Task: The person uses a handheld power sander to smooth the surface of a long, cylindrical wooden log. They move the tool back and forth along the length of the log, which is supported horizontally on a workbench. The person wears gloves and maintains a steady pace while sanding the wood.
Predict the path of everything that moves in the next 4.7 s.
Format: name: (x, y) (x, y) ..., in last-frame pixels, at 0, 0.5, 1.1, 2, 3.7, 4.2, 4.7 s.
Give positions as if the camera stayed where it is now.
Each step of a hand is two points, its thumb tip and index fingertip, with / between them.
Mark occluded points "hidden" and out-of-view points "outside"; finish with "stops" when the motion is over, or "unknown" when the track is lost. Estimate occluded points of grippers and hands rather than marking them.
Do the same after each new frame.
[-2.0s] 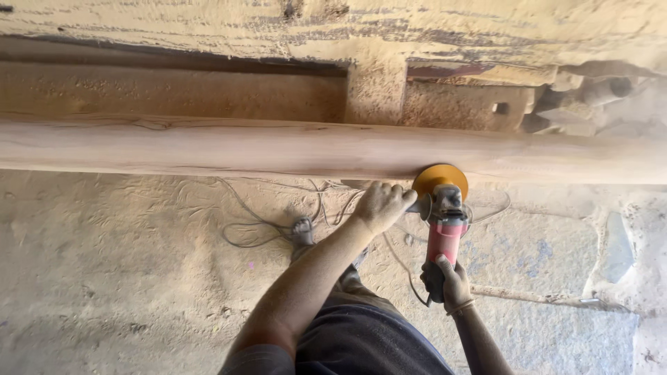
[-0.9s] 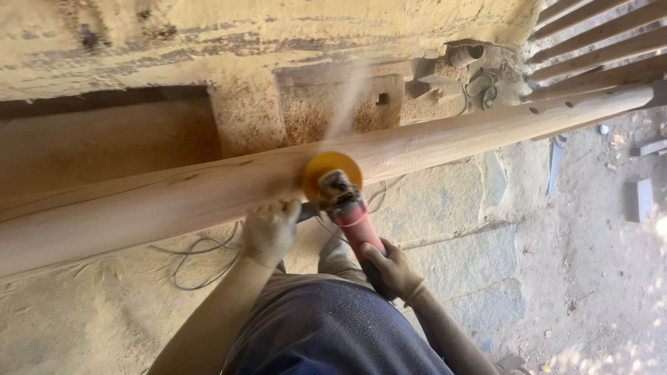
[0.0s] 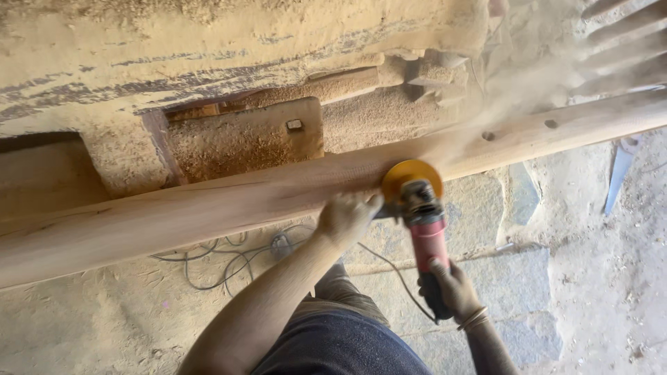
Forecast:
red angle grinder with yellow sanding disc: (426, 229) (449, 206) (267, 213) (490, 178) (505, 174) (386, 164) (242, 182)
left hand: (373, 197)/(371, 197) (403, 170)/(392, 178) (206, 220)/(203, 214) (428, 151)/(425, 154) (439, 148)/(439, 144) (334, 141)/(325, 142) (217, 192)/(212, 183)
right hand: (435, 257)/(426, 260) (460, 230)/(447, 246) (288, 245)/(301, 231) (512, 204)/(494, 215) (534, 196)/(504, 215) (410, 186)/(390, 206) (274, 224)/(277, 205)

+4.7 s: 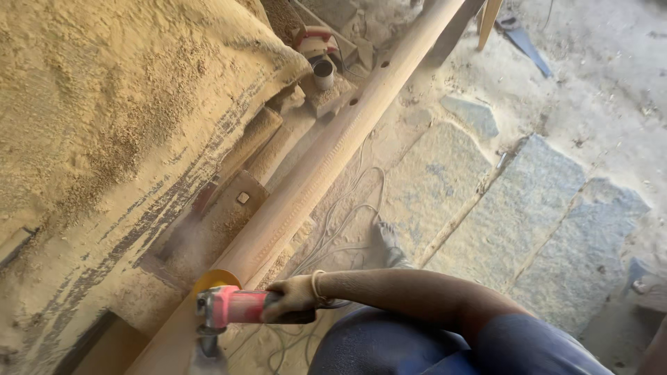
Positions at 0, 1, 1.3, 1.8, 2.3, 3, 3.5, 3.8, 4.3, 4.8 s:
red angle grinder with yellow sanding disc: (238, 306) (345, 204) (351, 197) (360, 184) (346, 221) (237, 313) (299, 248) (345, 179) (281, 225) (221, 272)
left hand: (232, 328)/(227, 325) (321, 191)/(314, 182) (330, 168)/(320, 164) (338, 147)/(330, 140) (335, 205)/(326, 194) (229, 352)/(204, 359) (283, 280)/(265, 282) (305, 207)/(300, 201) (251, 268)/(250, 263) (199, 320)/(198, 317)
right hand: (272, 312)/(274, 296) (368, 213)/(374, 209) (359, 206)/(362, 204) (337, 206)/(339, 207) (355, 240)/(359, 237) (274, 325)/(277, 299) (326, 250)/(333, 241) (372, 182)/(376, 188) (302, 221)/(312, 226) (227, 263)/(251, 275)

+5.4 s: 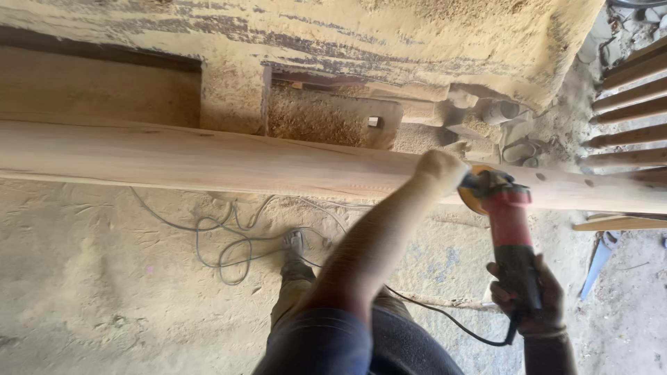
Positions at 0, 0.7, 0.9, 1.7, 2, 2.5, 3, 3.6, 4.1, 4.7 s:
red angle grinder with yellow sanding disc: (508, 219) (240, 185) (332, 199) (334, 203) (202, 192) (372, 224) (403, 225) (230, 217) (364, 231) (451, 231)
left hand: (449, 177)/(444, 177) (178, 200)/(175, 198) (271, 188)/(279, 179) (276, 201)/(282, 183) (151, 218)/(143, 212) (321, 201)/(326, 194) (363, 189)/(364, 189) (194, 233)/(187, 226) (325, 230)/(317, 219) (411, 208)/(410, 202)
right hand: (541, 256)/(503, 253) (285, 212)/(268, 201) (371, 240)/(353, 225) (368, 240)/(354, 239) (248, 226)/(254, 203) (382, 264)/(383, 255) (380, 268)/(392, 257) (271, 260)/(285, 224) (367, 273)/(381, 252) (433, 272)/(442, 264)

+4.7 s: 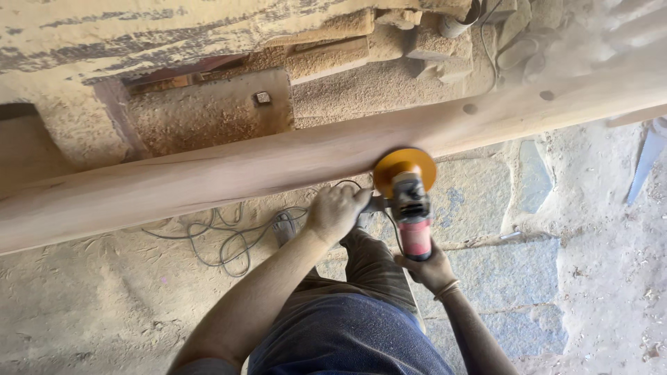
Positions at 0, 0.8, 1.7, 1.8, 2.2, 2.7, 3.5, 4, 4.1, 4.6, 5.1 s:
red angle grinder with yellow sanding disc: (412, 211) (339, 218) (406, 209) (434, 201) (501, 200) (331, 188) (503, 166) (298, 168) (299, 161) (457, 146) (503, 146)
left hand: (359, 194)/(355, 188) (289, 218)/(288, 209) (350, 203)/(347, 197) (381, 202)/(373, 186) (439, 172)/(439, 171) (278, 209)/(276, 200) (438, 135)/(433, 135) (236, 174)/(226, 178) (237, 170)/(231, 172) (377, 135)/(373, 141) (421, 128)/(420, 125)
right hand: (396, 259)/(412, 246) (343, 265)/(359, 237) (417, 246)/(428, 235) (444, 241)/(451, 231) (511, 227)/(496, 235) (363, 229)/(377, 221) (523, 197)/(510, 208) (331, 192)/(334, 194) (336, 188)/(333, 191) (506, 186)/(481, 198) (563, 181)/(529, 197)

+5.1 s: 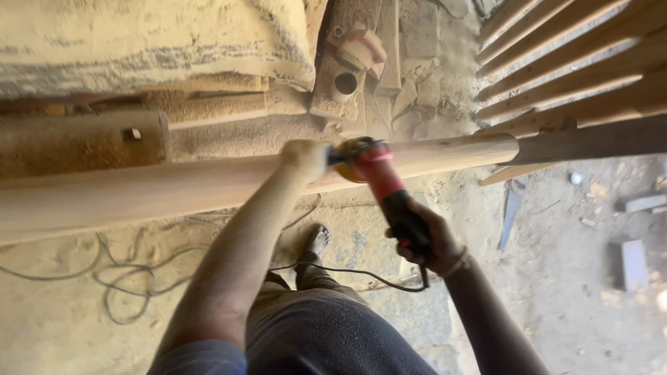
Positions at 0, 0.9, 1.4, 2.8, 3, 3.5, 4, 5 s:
red angle grinder with yellow sanding disc: (379, 175) (334, 178) (294, 171) (343, 216) (376, 224) (305, 213) (183, 212) (439, 198)
left hand: (319, 159)/(319, 156) (290, 154)/(292, 137) (241, 162)/(234, 139) (313, 201)/(315, 180) (360, 208)/(366, 187) (278, 212)/(284, 188) (131, 231)/(119, 209) (393, 170)/(388, 172)
right hand: (414, 203)/(395, 217) (320, 223)/(334, 214) (296, 222)/(300, 215) (320, 250)/(334, 242) (351, 251)/(349, 249) (285, 250)/(292, 238) (203, 267)/(218, 228) (454, 224)/(438, 233)

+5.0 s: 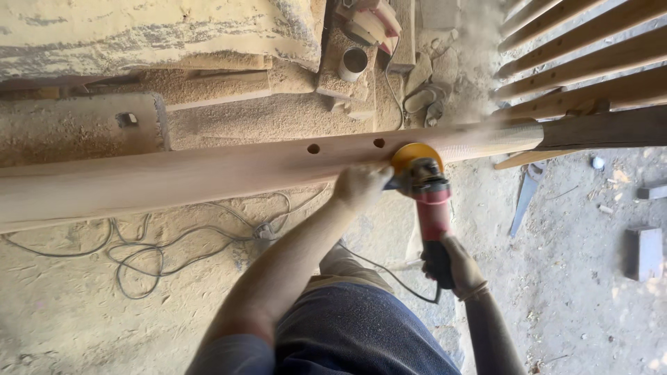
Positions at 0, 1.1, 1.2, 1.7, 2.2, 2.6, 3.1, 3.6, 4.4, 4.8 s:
red angle grinder with yellow sanding disc: (431, 203) (390, 172) (436, 175) (367, 172) (182, 145) (404, 169) (313, 201) (122, 227) (393, 210) (148, 237)
left hand: (384, 171)/(379, 173) (325, 158)/(323, 163) (368, 160)/(363, 156) (307, 158)/(306, 162) (91, 170)/(97, 164) (340, 153)/(335, 151) (249, 184)/(255, 177) (72, 258)/(60, 259) (332, 174)/(331, 180) (105, 264)/(92, 261)
right hand: (447, 232)/(429, 240) (425, 199)/(407, 213) (472, 202)/(448, 214) (405, 196)/(387, 211) (214, 150)/(212, 187) (441, 196)/(416, 206) (343, 233)/(324, 244) (168, 251)/(172, 231) (413, 243)/(392, 250) (189, 273)/(206, 252)

